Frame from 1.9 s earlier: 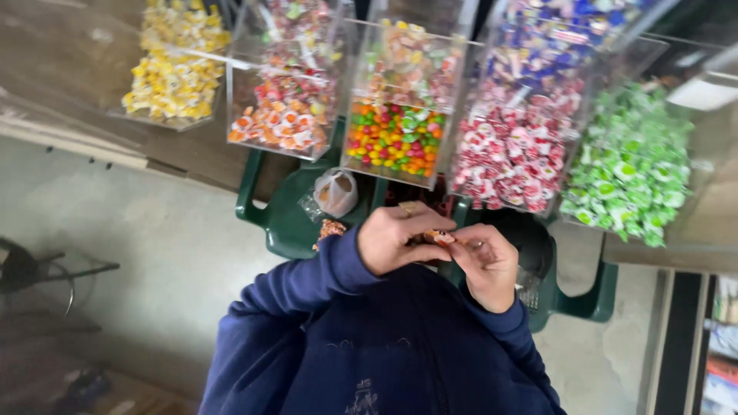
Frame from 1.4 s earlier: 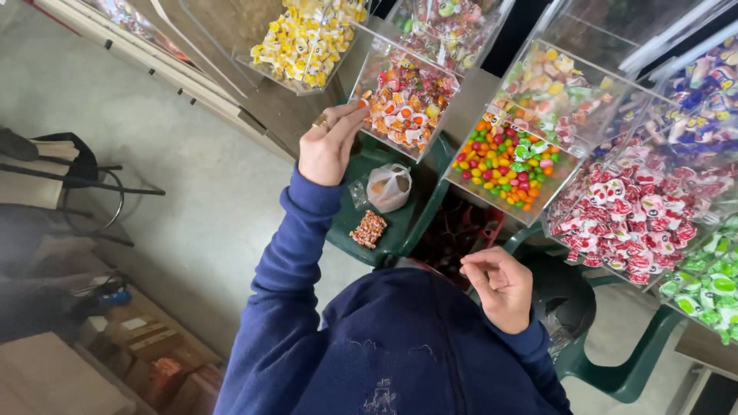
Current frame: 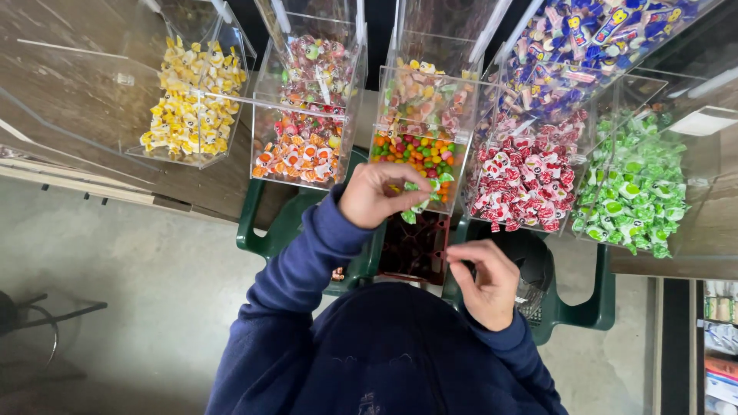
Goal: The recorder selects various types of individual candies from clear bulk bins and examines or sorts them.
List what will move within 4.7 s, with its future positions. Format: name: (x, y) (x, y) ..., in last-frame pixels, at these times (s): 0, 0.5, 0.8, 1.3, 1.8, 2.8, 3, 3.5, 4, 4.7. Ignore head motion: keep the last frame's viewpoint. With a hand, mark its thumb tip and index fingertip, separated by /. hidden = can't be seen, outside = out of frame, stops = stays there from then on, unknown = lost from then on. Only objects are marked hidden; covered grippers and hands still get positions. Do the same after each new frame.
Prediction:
green-and-white wrapped candy: (413, 211) (489, 242) (635, 197) hidden hidden hidden hidden hidden hidden hidden
green-and-white wrapped candy: (424, 186) (464, 218) (421, 169) (483, 262) (637, 228) hidden hidden hidden hidden hidden
yellow-and-white wrapped candy: hidden hidden hidden hidden hidden hidden hidden (377, 175) (137, 129) hidden
left hand: (421, 193)/(424, 187) (454, 236)/(459, 228) (417, 190)/(419, 180) (455, 269)/(471, 262) (436, 284)/(456, 273) (409, 152)/(419, 120) (408, 146)/(400, 131) (373, 183)/(384, 168) (144, 129)/(133, 125) (410, 181)/(419, 150)
right hand: (453, 262)/(454, 249) (486, 258)/(512, 245) (632, 202)/(648, 203) (494, 278)/(511, 245) (633, 232)/(644, 225) (575, 276)/(590, 285) (556, 276)/(571, 280) (513, 275)/(527, 256) (513, 265)/(522, 251) (497, 288)/(504, 275)

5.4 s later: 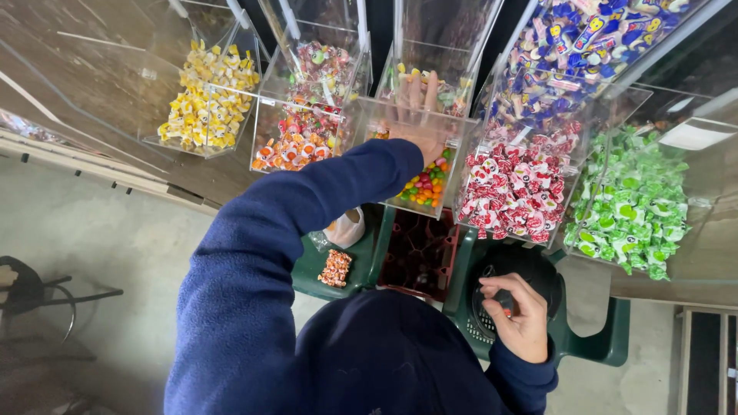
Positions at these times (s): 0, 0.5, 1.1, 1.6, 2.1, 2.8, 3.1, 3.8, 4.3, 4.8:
left hand: (451, 127)/(440, 94) (433, 153)/(429, 115) (395, 181)/(415, 153) (399, 162)/(412, 149) (381, 192)/(391, 176) (283, 202)/(282, 174) (386, 187)/(393, 167) (391, 187)/(397, 169) (249, 167)/(248, 160) (385, 205)/(399, 188)
right hand: (484, 299)/(485, 281) (476, 304)/(477, 287) (462, 298)/(461, 281) (435, 285)/(433, 266) (433, 288)/(429, 271) (420, 291)/(415, 273) (426, 291)/(422, 273) (434, 286)/(431, 268) (418, 284)/(412, 267) (427, 291)/(424, 271)

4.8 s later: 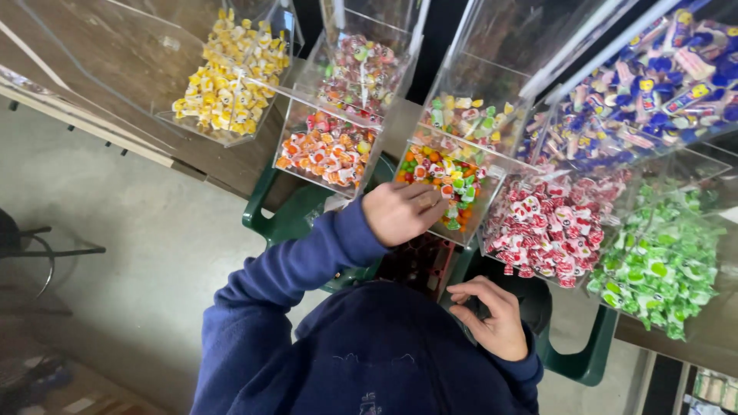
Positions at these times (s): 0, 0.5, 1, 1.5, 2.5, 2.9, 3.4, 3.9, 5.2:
red-and-white wrapped candy: hidden hidden hidden hidden (438, 303) (460, 307) (647, 249) hidden hidden
left hand: (428, 217)/(444, 200) (438, 207)/(442, 200) (310, 151)/(306, 144) (447, 176)/(460, 156) (420, 306)/(432, 296) (456, 309)/(458, 296) (462, 304)/(474, 298) (438, 291)/(446, 285) (368, 189)/(374, 177)
right hand: (452, 308)/(454, 288) (461, 311)/(463, 293) (449, 309)/(448, 290) (459, 313)/(462, 294) (446, 302)/(449, 288) (453, 317)/(461, 295) (653, 262)/(670, 263) (646, 240)/(648, 231) (565, 334)/(570, 333)

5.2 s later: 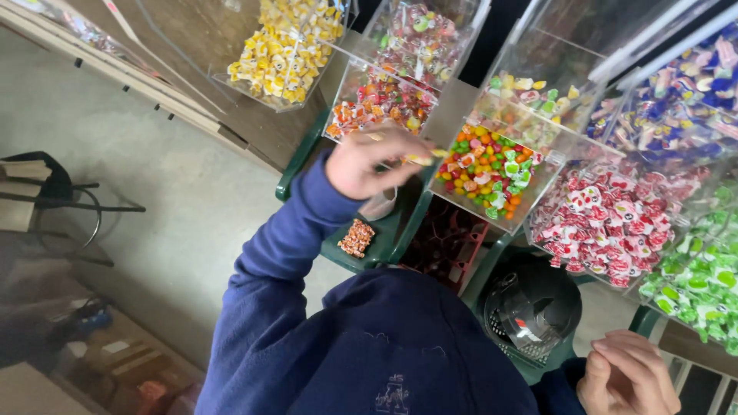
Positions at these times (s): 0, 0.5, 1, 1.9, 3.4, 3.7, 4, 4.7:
yellow-and-white wrapped candy: (424, 157) (236, 69) hidden hidden hidden hidden hidden hidden
left hand: (417, 169)/(426, 157) (249, 68)/(238, 60) (414, 179)/(432, 165) (475, 186)/(487, 174) (479, 185)/(490, 167) (494, 168)/(494, 151) (504, 184)/(507, 179) (341, 125)/(336, 111)
right hand: (598, 347)/(602, 346) (554, 312)/(561, 310) (537, 323)/(551, 320) (525, 319)/(536, 316) (507, 317)/(519, 311) (514, 322)/(528, 318) (512, 316)/(524, 311) (499, 312)/(509, 308)

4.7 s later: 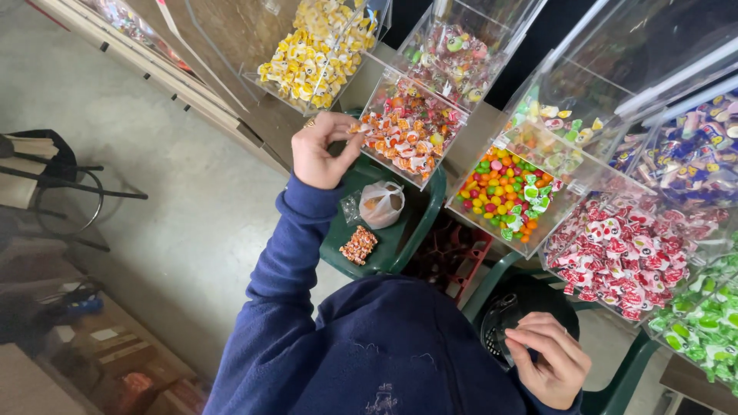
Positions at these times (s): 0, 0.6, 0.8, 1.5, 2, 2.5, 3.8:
green-and-white wrapped candy: hidden hidden hidden (557, 245) (602, 323) outside hidden
left hand: (360, 135)/(356, 122) (490, 212)/(500, 203) (527, 204)/(539, 192) (539, 252)/(553, 242) (512, 306)/(524, 281) (479, 278)/(485, 267) (533, 299)/(557, 297)
right hand: (504, 334)/(516, 331) (507, 337)/(521, 333) (512, 342)/(527, 339) (531, 327)/(550, 323) (597, 341)/(621, 341) outside (544, 310)/(558, 301)

